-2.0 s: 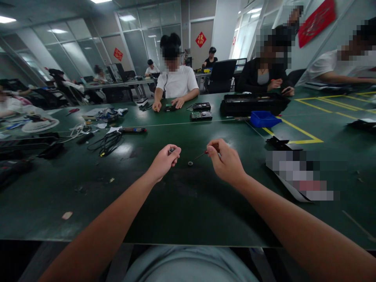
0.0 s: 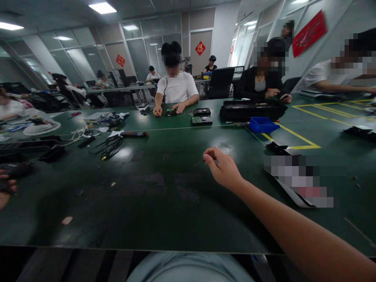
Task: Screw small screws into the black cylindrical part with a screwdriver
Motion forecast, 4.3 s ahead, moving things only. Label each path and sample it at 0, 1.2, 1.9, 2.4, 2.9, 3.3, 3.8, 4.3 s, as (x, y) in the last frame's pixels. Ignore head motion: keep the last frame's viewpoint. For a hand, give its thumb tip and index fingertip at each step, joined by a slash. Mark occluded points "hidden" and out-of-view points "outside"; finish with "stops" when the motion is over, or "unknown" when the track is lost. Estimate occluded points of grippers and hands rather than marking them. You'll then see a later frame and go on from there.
black cylindrical part: hidden hidden hidden (80, 164) (171, 164) (187, 169) (183, 165) (183, 165)
small metal ring insert: hidden hidden hidden hidden (172, 164) (188, 169) (186, 164) (186, 164)
right hand: (205, 156)/(204, 156) (204, 157)/(203, 157) (204, 157)/(203, 158) (203, 158)/(202, 159) (204, 158)/(201, 157) (200, 161)/(201, 164) (206, 155)/(203, 153) (202, 158)/(209, 164)

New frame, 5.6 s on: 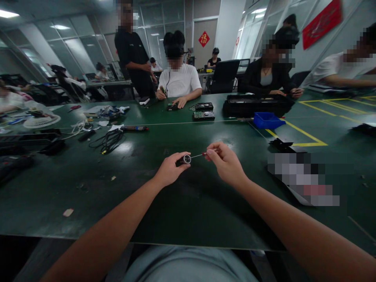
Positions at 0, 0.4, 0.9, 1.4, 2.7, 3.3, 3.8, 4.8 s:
small metal ring insert: (187, 159) (191, 161) (190, 161) (189, 162) (188, 160) (191, 162) (193, 166) (196, 172)
left hand: (189, 166)/(191, 155) (191, 167)/(195, 156) (191, 167)/(194, 156) (190, 167)/(193, 156) (189, 166)/(192, 155) (192, 169)/(196, 157) (192, 172)/(196, 161) (195, 168)/(194, 167)
right hand: (208, 151)/(207, 150) (214, 142)/(212, 149) (210, 146)/(209, 152) (210, 151)/(203, 154) (208, 150)/(206, 150) (216, 142)/(213, 147) (208, 151)/(206, 153) (210, 149)/(208, 151)

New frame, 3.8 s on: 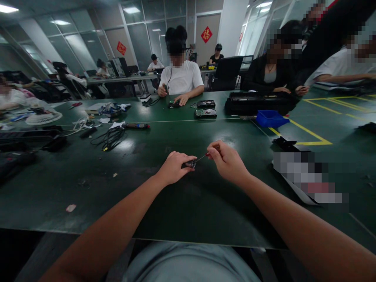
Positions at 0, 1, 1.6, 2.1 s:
left hand: (193, 170)/(197, 158) (196, 166)/(195, 165) (202, 172)/(200, 167) (181, 154)/(178, 156)

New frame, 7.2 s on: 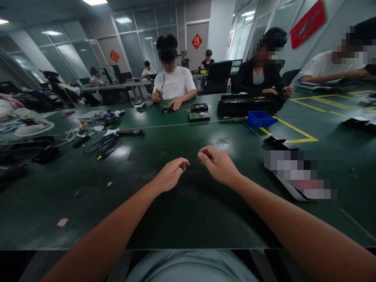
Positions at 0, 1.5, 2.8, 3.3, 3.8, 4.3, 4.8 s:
small red-handled screwdriver: (199, 161) (199, 158) (200, 158) (200, 155) (205, 153) (203, 155) (202, 157)
left hand: (182, 168)/(190, 166) (184, 167)/(187, 156) (184, 168)/(187, 157) (185, 168)/(188, 156) (187, 168)/(190, 157) stops
right hand: (199, 154)/(198, 156) (199, 152)/(208, 161) (201, 156)/(198, 152) (203, 151)/(202, 151) (210, 142)/(209, 147) (206, 149)/(205, 151) (204, 151)/(203, 153)

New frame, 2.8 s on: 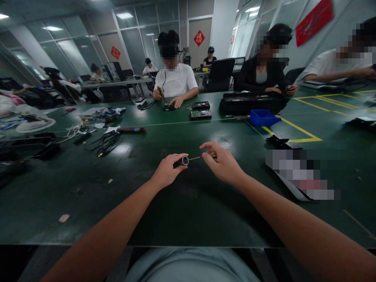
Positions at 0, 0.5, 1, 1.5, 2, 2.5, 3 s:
small metal ring insert: (186, 161) (185, 161) (188, 161) (188, 162) (189, 163) (193, 174) (193, 174)
left hand: (185, 166)/(189, 155) (186, 166)/(189, 154) (188, 167)/(191, 155) (188, 168)/(192, 156) (187, 167)/(191, 157) (185, 164)/(187, 154) (191, 170)/(193, 162)
right hand: (203, 154)/(200, 150) (204, 150)/(204, 149) (212, 140)/(211, 146) (208, 147)/(207, 150) stops

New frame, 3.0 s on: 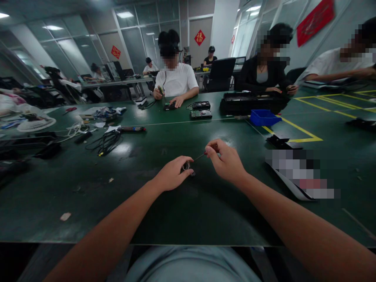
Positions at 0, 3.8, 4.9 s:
black cylindrical part: hidden (55, 163) (188, 162)
left hand: (192, 170)/(193, 161) (55, 159)/(54, 156) (190, 167)/(195, 157)

